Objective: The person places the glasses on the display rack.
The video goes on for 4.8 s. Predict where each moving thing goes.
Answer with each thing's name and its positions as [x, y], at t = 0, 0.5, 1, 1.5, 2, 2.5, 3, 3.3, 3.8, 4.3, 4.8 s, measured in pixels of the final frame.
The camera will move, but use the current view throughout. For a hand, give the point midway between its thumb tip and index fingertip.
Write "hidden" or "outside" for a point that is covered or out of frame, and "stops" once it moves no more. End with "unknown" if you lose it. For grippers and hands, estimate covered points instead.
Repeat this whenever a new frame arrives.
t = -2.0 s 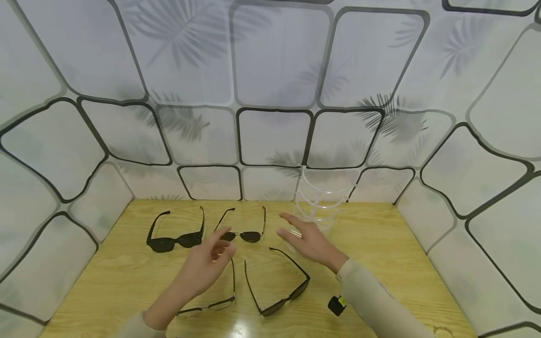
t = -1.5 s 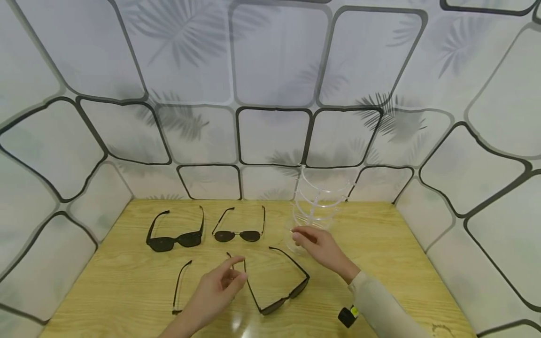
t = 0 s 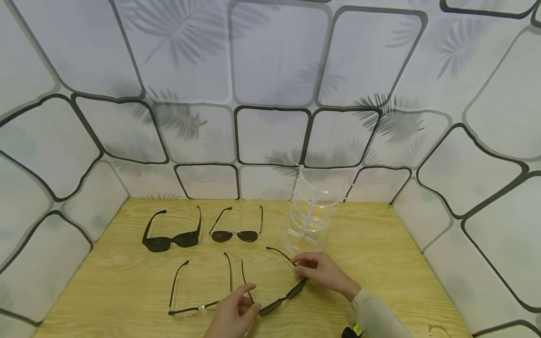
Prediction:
black rectangular sunglasses with thin arms: [284, 298] [284, 298] [278, 297] [269, 288] [270, 282] [275, 273] [283, 264] [287, 258] [292, 249] [296, 242] [299, 238]
left hand: [260, 293] [260, 293] [255, 286] [249, 265] [252, 255] [261, 244] [268, 237] [273, 231] [278, 223] [279, 217] [280, 215]
right hand: [293, 265] [293, 266] [294, 265] [294, 268] [297, 268] [303, 266] [309, 259] [314, 253] [318, 244] [321, 237] [323, 232]

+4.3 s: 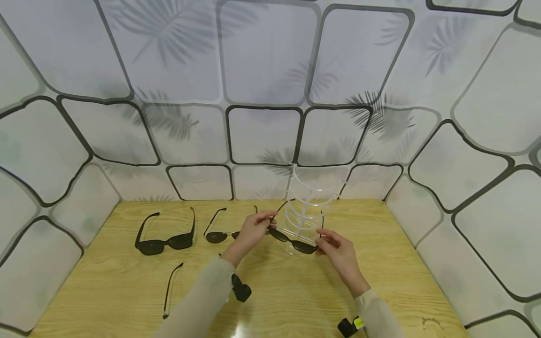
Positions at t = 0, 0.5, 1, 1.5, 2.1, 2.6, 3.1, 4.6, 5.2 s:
black rectangular sunglasses with thin arms: [291, 240] [293, 236] [296, 232] stops
left hand: [273, 216] [275, 214] [279, 212] [282, 212] [283, 212] [282, 213] [282, 213] [240, 225] [213, 239]
right hand: [316, 235] [317, 230] [321, 227] [322, 226] [322, 226] [322, 226] [323, 226] [301, 234] [271, 247]

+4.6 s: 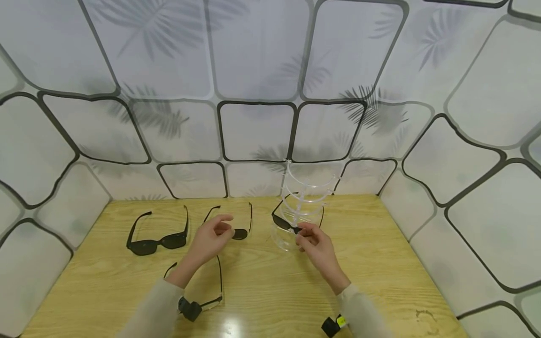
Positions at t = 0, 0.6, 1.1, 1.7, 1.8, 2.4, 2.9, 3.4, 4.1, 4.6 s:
clear-lens eyeglasses: [192, 309] [192, 309] [192, 309] [192, 309] [192, 309] [192, 309] [191, 310] [191, 310] [198, 309] [209, 296]
left hand: [234, 224] [207, 238] [174, 258] [155, 278] [156, 279] [162, 289] [166, 294] [165, 296] [172, 294] [183, 280]
right hand: [296, 231] [266, 244] [245, 257] [234, 268] [232, 270] [223, 280] [220, 285] [219, 284] [223, 285] [236, 276]

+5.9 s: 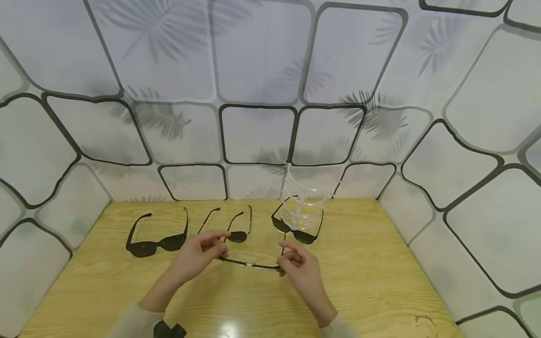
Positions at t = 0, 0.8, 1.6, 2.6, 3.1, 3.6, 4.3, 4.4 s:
clear-lens eyeglasses: [249, 265] [271, 249] [289, 230] [294, 221] stops
left hand: [229, 239] [255, 222] [271, 206] [276, 201] stops
right hand: [278, 251] [301, 243] [316, 226] [318, 217] stops

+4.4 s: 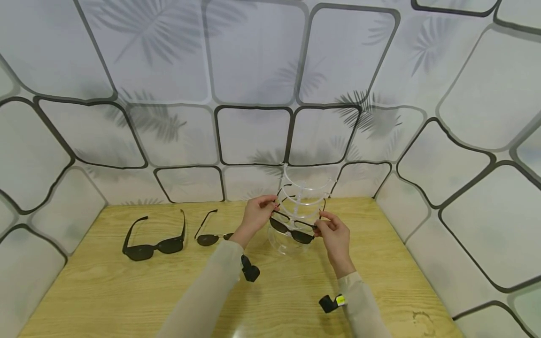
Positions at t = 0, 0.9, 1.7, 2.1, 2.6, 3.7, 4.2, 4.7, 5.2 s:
left hand: [276, 201] [276, 200] [273, 198] [264, 200] [245, 208] [207, 221] [198, 225] [199, 229] [204, 230]
right hand: [317, 217] [318, 217] [317, 215] [321, 216] [313, 222] [270, 229] [260, 230] [255, 230] [248, 231]

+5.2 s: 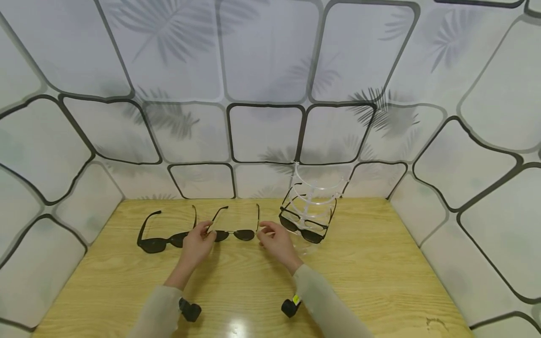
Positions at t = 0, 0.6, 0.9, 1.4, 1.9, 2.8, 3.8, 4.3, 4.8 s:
aviator sunglasses: [231, 233] [235, 234] [236, 235] [238, 234] [238, 233] [239, 226] [243, 229] [247, 234] [252, 238]
left hand: [214, 226] [216, 228] [218, 230] [218, 228] [217, 225] [212, 218] [216, 216] [222, 218] [230, 219]
right hand: [258, 228] [256, 228] [257, 228] [260, 225] [262, 226] [265, 218] [272, 224] [277, 231] [284, 239]

